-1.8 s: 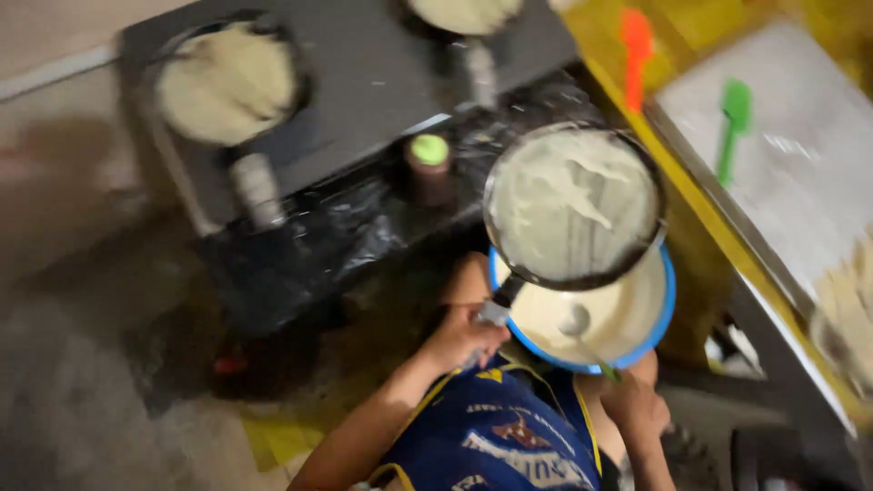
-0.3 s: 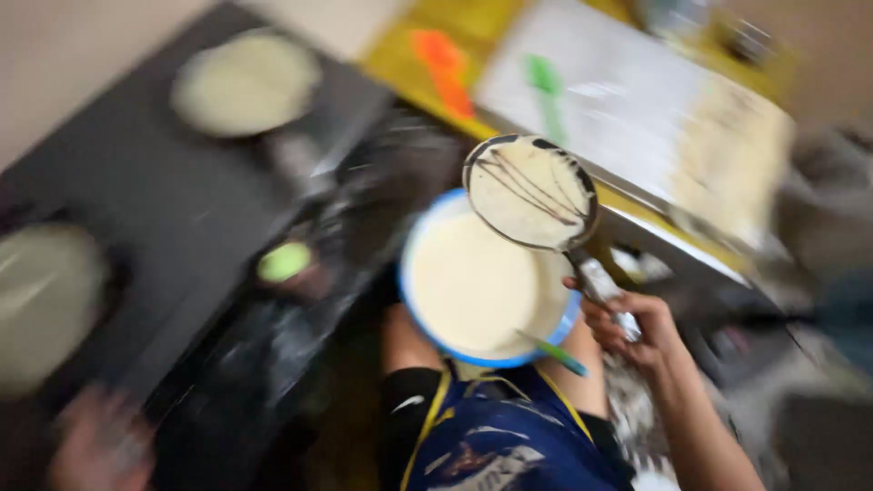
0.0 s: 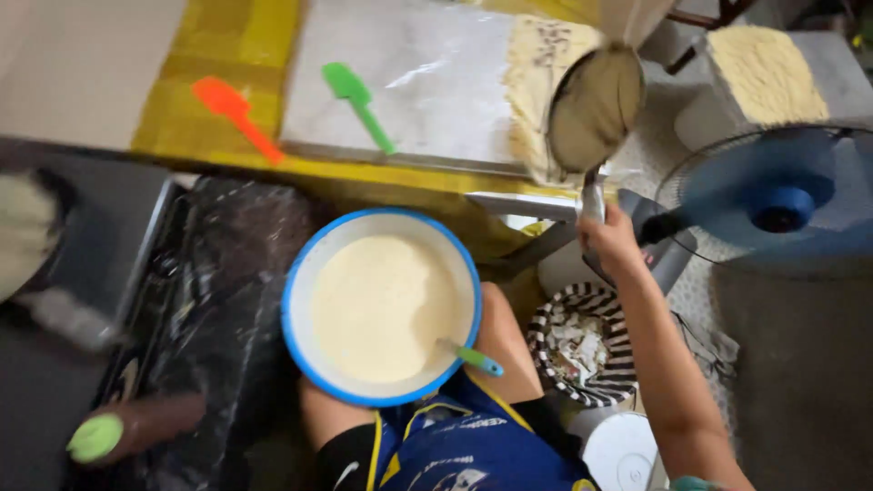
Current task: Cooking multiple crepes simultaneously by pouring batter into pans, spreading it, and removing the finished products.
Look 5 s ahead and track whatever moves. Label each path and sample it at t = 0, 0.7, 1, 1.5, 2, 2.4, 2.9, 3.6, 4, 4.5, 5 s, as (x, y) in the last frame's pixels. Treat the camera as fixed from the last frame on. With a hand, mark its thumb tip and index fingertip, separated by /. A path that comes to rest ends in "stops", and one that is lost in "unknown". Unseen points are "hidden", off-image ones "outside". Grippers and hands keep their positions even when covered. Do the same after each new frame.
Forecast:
black crepe pan with wrapped handle: (596, 109) (539, 50) (204, 274) outside (360, 338) (382, 331) outside (306, 350) (338, 336) (311, 309) (293, 312)
chocolate squeeze bottle with green cap: (136, 427) (136, 427) (136, 427) (146, 393) (385, 307) (445, 310) (240, 335) (159, 379) stops
metal ladle with green handle: (464, 355) (464, 355) (464, 355) (464, 355) (464, 355) (464, 355) (464, 355) (461, 335) (472, 294) (437, 308) (368, 301)
chocolate-striped crepe: (597, 109) (557, 123) stops
right hand: (579, 221)/(584, 213) (562, 172)/(574, 140) (392, 326)/(364, 363) (156, 426)/(161, 356) (408, 340)/(391, 283) (444, 354)/(458, 292) (243, 355)/(235, 300) (490, 333)/(490, 321) (528, 285)/(528, 286) (523, 312)/(504, 287) (471, 299)/(442, 284)

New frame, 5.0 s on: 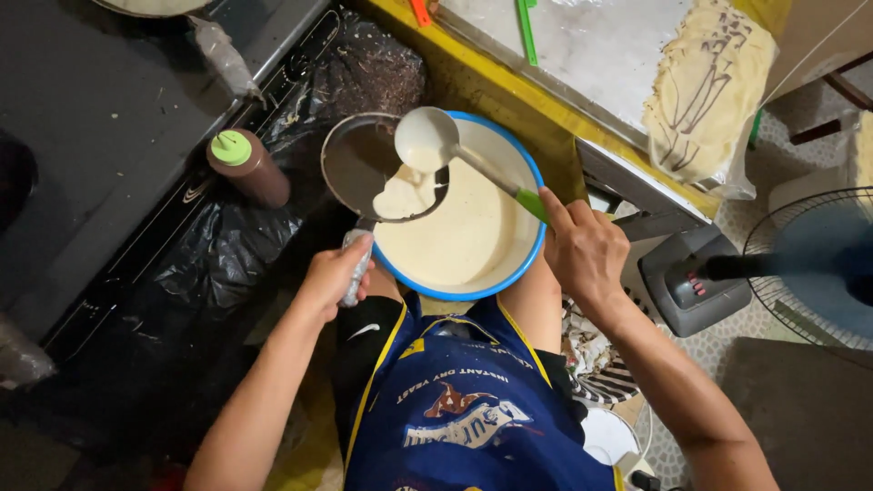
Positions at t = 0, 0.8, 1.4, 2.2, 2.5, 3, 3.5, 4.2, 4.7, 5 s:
black crepe pan with wrapped handle: (383, 168) (460, 184) (482, 203) (455, 212) (453, 199) (423, 186) outside hidden hidden hidden
black crepe pan with wrapped handle: (150, 4) (150, 4) (150, 4) (150, 4) (150, 4) (150, 4) outside (765, 106) (712, 98) (713, 48)
metal ladle with green handle: (484, 169) (493, 197) (553, 198) (506, 267) (500, 273) (512, 277) (525, 282) stops
chocolate-striped crepe: (150, 4) (150, 4) (150, 4) (150, 4) (150, 4) (150, 4) outside (703, 115) stops
left hand: (370, 238)/(373, 266) (431, 238)/(433, 265) (440, 295)/(432, 309) (391, 279)/(375, 267) (391, 264)/(375, 269) (415, 275)/(405, 292) (271, 51)/(294, 79) (179, 75)/(221, 61) (320, 168)/(371, 186) (439, 216)/(438, 207)
right hand: (560, 222)/(543, 194) (561, 249)/(553, 217) (603, 257)/(606, 229) (538, 292)/(527, 279) (524, 286)/(518, 275) (267, 78)/(272, 87) outside (698, 220)/(726, 195) (695, 206)/(725, 173) (674, 184)/(692, 166)

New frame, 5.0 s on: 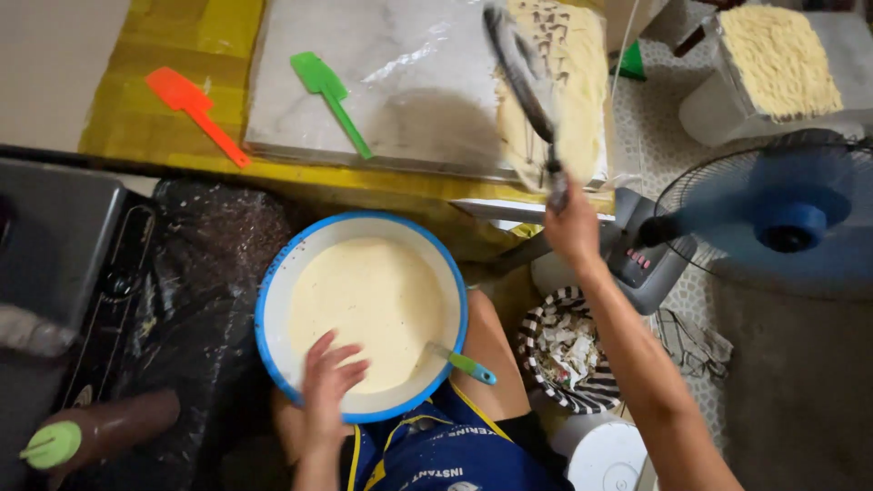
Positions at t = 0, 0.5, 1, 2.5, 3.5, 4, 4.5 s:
black crepe pan with wrapped handle: (520, 71) outside outside outside (314, 337) (313, 315) (292, 320)
chocolate squeeze bottle with green cap: (102, 428) (134, 420) (168, 411) (113, 387) (115, 396) stops
metal ladle with green handle: (460, 361) (460, 361) (460, 361) (460, 361) (454, 307) (374, 337) (334, 317)
left hand: (331, 354)/(334, 334) outside outside outside (298, 443)/(284, 456) (310, 399)/(322, 419) (318, 412)/(341, 426)
right hand: (552, 204)/(560, 181) (224, 432)/(239, 420) (174, 429)/(160, 361) (134, 404)/(137, 339) (521, 297)/(508, 286) (469, 338)/(446, 315) (441, 320)/(414, 303)

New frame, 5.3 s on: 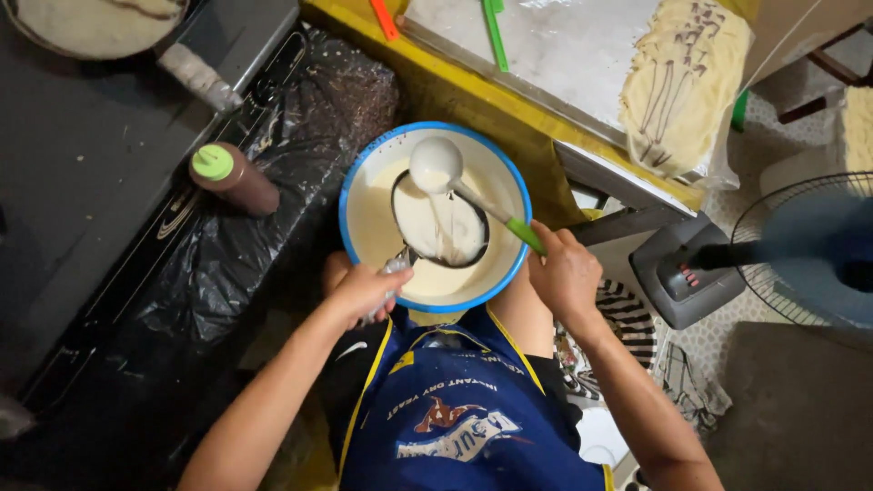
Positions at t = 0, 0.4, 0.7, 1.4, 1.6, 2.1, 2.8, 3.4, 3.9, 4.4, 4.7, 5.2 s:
black crepe pan with wrapped handle: outside outside outside outside outside outside outside (398, 147) (713, 96) (683, 96) (582, 30) (79, 319)
black crepe pan with wrapped handle: (439, 218) (447, 197) (464, 200) (425, 238) (432, 242) (379, 227) outside outside hidden hidden hidden outside
metal ladle with green handle: (486, 207) (528, 199) (507, 183) (491, 280) (480, 290) (506, 296) stops
chocolate-striped crepe: outside outside outside outside outside outside outside (390, 151) (556, 127) (679, 110) stops
left hand: (410, 271)/(396, 296) (404, 294)/(399, 311) (413, 293)/(409, 312) (354, 296)/(351, 293) (363, 297)/(363, 306) (396, 294)/(394, 285) (164, 336)/(180, 335) outside/(17, 323) unknown
right hand: (535, 253)/(535, 224) (573, 259)/(577, 227) (553, 243)/(558, 212) (526, 300)/(516, 287) (489, 301)/(498, 284) (344, 325)/(335, 312) outside (523, 260)/(474, 247) (669, 209)/(712, 178) (688, 204)/(710, 170) (579, 185)/(574, 212) (281, 237)/(309, 182)

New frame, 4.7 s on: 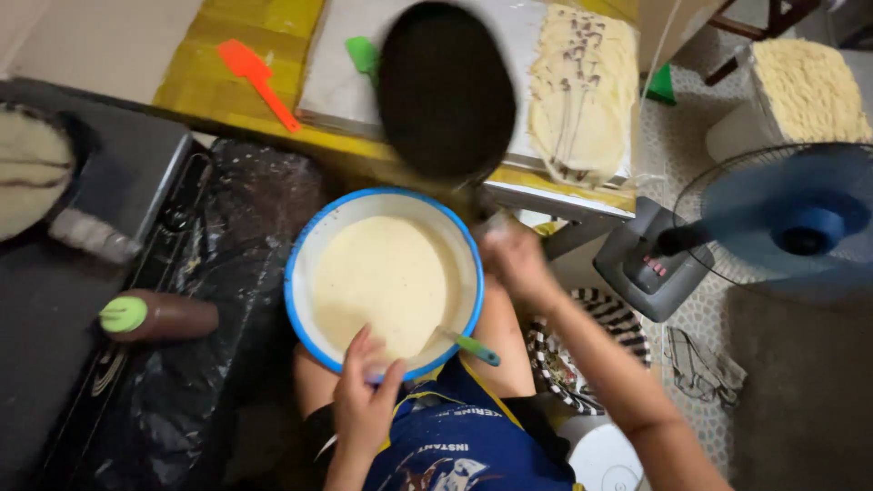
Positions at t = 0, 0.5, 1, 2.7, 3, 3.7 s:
black crepe pan with wrapped handle: (445, 95) outside (157, 419) (98, 443) (319, 313) (340, 283)
chocolate squeeze bottle with green cap: (158, 316) (158, 316) (265, 273) hidden (169, 320) (169, 320)
metal ladle with green handle: (468, 345) (468, 345) hidden hidden (460, 330) (455, 294)
left hand: (400, 364)/(366, 329) outside outside outside (337, 433)/(327, 449) (327, 370)/(312, 377)
right hand: (489, 234)/(494, 259) (215, 360)/(231, 297) (271, 288)/(283, 265) (296, 349)/(278, 293) (473, 309)/(475, 290) (529, 293)/(518, 269)

